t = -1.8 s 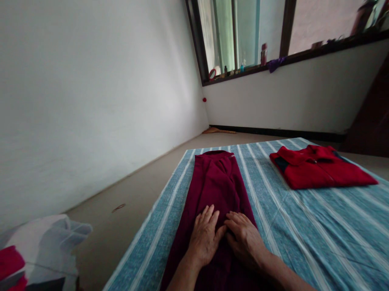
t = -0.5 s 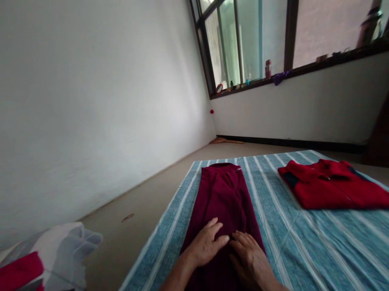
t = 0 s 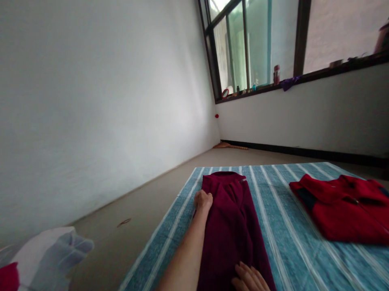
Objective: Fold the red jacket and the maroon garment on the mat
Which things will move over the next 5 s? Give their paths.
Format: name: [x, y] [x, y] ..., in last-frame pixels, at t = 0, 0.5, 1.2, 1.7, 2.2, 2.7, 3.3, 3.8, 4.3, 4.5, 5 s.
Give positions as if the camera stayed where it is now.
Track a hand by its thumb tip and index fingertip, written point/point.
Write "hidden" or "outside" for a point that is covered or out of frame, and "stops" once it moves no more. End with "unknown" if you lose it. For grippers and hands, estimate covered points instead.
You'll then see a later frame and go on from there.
left hand: [210, 192]/[206, 191] [210, 179]/[207, 177] [208, 180]/[212, 176] [209, 180]/[211, 176] [209, 176]/[208, 177] [214, 180]/[215, 182] [221, 182]/[217, 183] [223, 187]/[218, 181] [224, 187]/[218, 180] [224, 184]/[218, 180] [222, 183]/[219, 180]

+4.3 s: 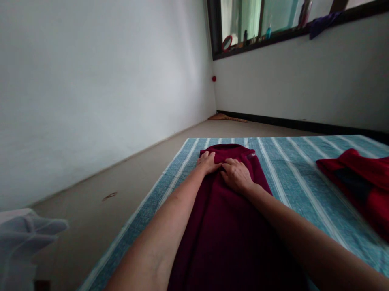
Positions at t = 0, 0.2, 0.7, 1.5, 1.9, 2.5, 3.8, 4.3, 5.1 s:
left hand: [224, 164]/[215, 156] [224, 160]/[215, 155] [221, 159]/[215, 156] [215, 156]/[213, 156] [213, 153]/[212, 150] [210, 186]/[211, 174] outside/[233, 290] outside/[231, 288] unknown
right hand: [222, 172]/[222, 170] [219, 175]/[220, 172] [217, 172]/[217, 166] [215, 179]/[219, 167] [211, 176]/[216, 164] [228, 223]/[227, 212] outside outside outside

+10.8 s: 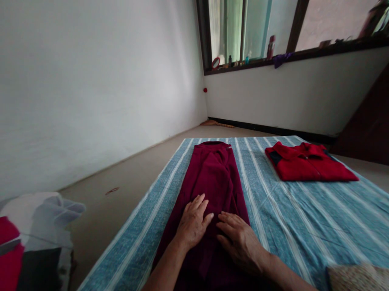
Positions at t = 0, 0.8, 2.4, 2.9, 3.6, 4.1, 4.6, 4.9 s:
maroon zip jacket: [211, 202] [211, 202] [209, 217] [211, 214] [216, 186] [214, 189] stops
left hand: [210, 214]/[209, 201] [163, 227]/[180, 216] [170, 251]/[188, 233] outside/[193, 270] [187, 180]/[194, 185] [192, 194]/[196, 189] stops
right hand: [220, 236]/[214, 230] [258, 240]/[238, 225] [261, 257]/[242, 232] outside/[250, 268] [243, 180]/[237, 187] [235, 188]/[233, 190] stops

